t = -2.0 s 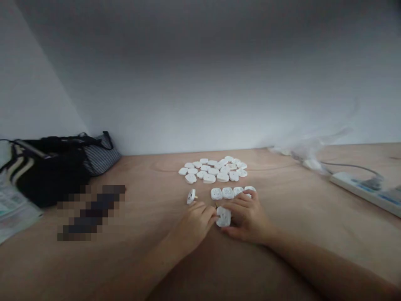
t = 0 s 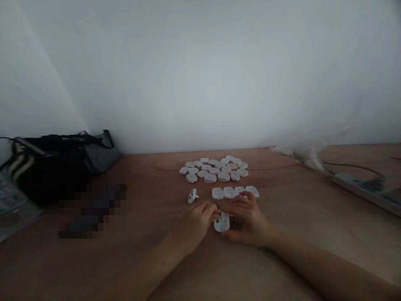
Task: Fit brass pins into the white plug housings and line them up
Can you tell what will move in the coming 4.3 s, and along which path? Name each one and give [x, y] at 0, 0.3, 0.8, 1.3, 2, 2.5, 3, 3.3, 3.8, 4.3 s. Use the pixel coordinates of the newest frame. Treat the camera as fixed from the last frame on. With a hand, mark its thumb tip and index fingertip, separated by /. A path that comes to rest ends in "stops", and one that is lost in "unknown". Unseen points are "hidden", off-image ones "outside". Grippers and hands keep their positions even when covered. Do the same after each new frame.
white plug housing: [222, 222] [220, 222] [219, 216] [218, 215] [218, 216] [218, 216] [219, 217] [221, 216] [223, 208] [204, 194]
brass pin: hidden hidden hidden hidden [232, 209] [224, 214] [223, 217] hidden hidden hidden
left hand: [217, 214]/[216, 218] [220, 216]/[214, 212] [222, 229]/[221, 207] [221, 230]/[218, 207] [222, 231]/[220, 208] [223, 231]/[219, 209] [226, 231]/[222, 210] [226, 232]/[222, 207] [209, 215]/[203, 189] [195, 203]/[194, 182]
right hand: [223, 236]/[219, 213] [223, 237]/[218, 213] [228, 239]/[225, 207] [230, 223]/[233, 217] [232, 209]/[230, 209] [227, 213]/[227, 215] [225, 219]/[224, 217] [230, 237]/[223, 201] [223, 219]/[221, 201] [204, 199]/[203, 191]

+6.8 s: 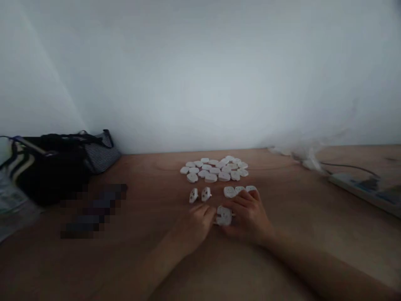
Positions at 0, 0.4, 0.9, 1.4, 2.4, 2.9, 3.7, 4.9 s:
brass pin: hidden hidden [208, 218] [217, 214] [218, 217] hidden hidden hidden
left hand: [214, 216]/[214, 221] [215, 211]/[211, 212] [205, 217]/[204, 220] [212, 211]/[215, 213] [219, 214]/[223, 215] [221, 234]/[224, 212] [219, 229]/[218, 207] [223, 229]/[220, 208]
right hand: [223, 224]/[223, 209] [221, 228]/[220, 209] [225, 222]/[226, 203] [221, 236]/[218, 212] [221, 238]/[219, 203] [223, 230]/[224, 193] [235, 214]/[240, 212] [231, 208]/[230, 210]

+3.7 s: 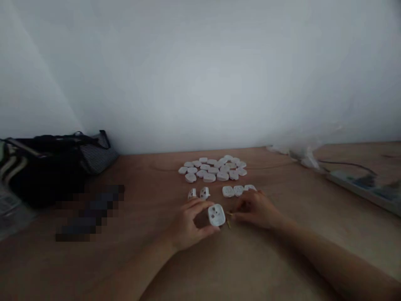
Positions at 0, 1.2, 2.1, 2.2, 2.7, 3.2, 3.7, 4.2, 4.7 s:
white plug housing: [216, 215] [217, 215] [218, 214] [218, 214] [218, 214] [220, 214] [222, 210] [216, 190] [216, 191]
left hand: [218, 228]/[216, 206] [221, 229]/[218, 208] [224, 228]/[219, 208] [224, 227]/[219, 208] [225, 227]/[219, 208] [225, 229]/[221, 205] [221, 223]/[223, 206] [213, 223]/[213, 218] [210, 215]/[213, 214]
right hand: [234, 213]/[239, 211] [230, 208]/[228, 209] [225, 213]/[228, 217] [225, 212]/[228, 217] [226, 216]/[222, 208] [226, 232]/[219, 207] [226, 224]/[222, 202] [217, 196]/[215, 184] [227, 199]/[223, 185]

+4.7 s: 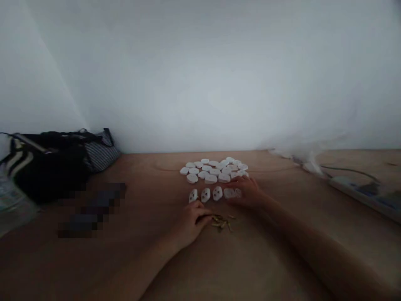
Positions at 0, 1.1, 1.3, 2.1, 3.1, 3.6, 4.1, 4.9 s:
white plug housing: [229, 193] [225, 218] [226, 216] [224, 221] [231, 211] [229, 216] [224, 221] [225, 221]
brass pin: [214, 216] [220, 217] [220, 216] [221, 220] hidden hidden hidden hidden
brass pin: hidden hidden hidden hidden [220, 225] [216, 210] [217, 210] [221, 219]
left hand: [211, 216]/[215, 216] [218, 217]/[218, 221] [217, 216]/[217, 221] [221, 219]/[220, 215] [220, 227]/[222, 229] [212, 211]/[217, 209] [213, 210]/[218, 208] [221, 219]/[226, 216]
right hand: [228, 202]/[225, 187] [223, 229]/[221, 212] [222, 228]/[222, 210] [222, 235]/[220, 212] [228, 223]/[228, 201] [226, 231]/[224, 207] [222, 239]/[218, 212] [220, 239]/[217, 212]

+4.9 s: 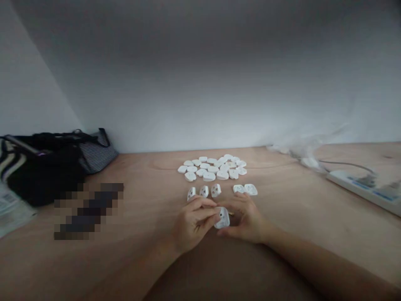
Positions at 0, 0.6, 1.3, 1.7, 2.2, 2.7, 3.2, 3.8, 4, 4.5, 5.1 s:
white plug housing: [222, 218] [219, 218] [216, 213] [217, 212] [218, 215] [217, 215] [217, 215] [221, 217] [220, 218] [229, 188] [226, 189]
brass pin: hidden hidden [229, 205] [224, 207] [224, 209] [223, 214] [221, 215] hidden hidden hidden hidden
left hand: [218, 216]/[224, 213] [217, 212]/[218, 207] [215, 210]/[217, 203] [222, 228]/[220, 203] [221, 227]/[220, 205] [220, 229]/[219, 206] [223, 226]/[219, 205] [226, 234]/[222, 208] [226, 235]/[219, 207] [226, 244]/[229, 216] [221, 235]/[225, 211]
right hand: [218, 236]/[215, 209] [221, 238]/[217, 205] [229, 202]/[232, 208] [224, 208]/[226, 213] [229, 209]/[228, 211] [230, 214]/[225, 219] [226, 224]/[217, 218] [224, 237]/[217, 209] [224, 239]/[218, 212] [230, 193]/[228, 182] [239, 198]/[235, 184]

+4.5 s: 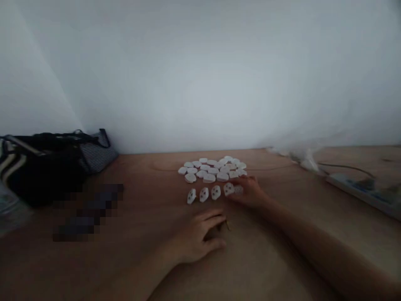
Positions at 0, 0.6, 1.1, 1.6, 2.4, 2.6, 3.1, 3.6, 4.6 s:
white plug housing: [239, 191] [239, 194] [230, 220] [230, 216] [227, 224] [227, 223] [227, 223] [226, 223] [225, 220]
left hand: [225, 246]/[229, 219] [221, 238]/[225, 213] [217, 228]/[223, 217] [211, 215]/[214, 219] [210, 226]/[213, 223] [216, 233]/[220, 225] [217, 228]/[216, 230] [217, 218]/[219, 222] [223, 222]/[223, 220]
right hand: [230, 195]/[228, 184] [239, 200]/[235, 186] [231, 233]/[226, 213] [231, 229]/[230, 211] [228, 239]/[224, 218] [228, 239]/[225, 218] [228, 240]/[225, 218] [228, 239]/[225, 218] [225, 236]/[223, 214]

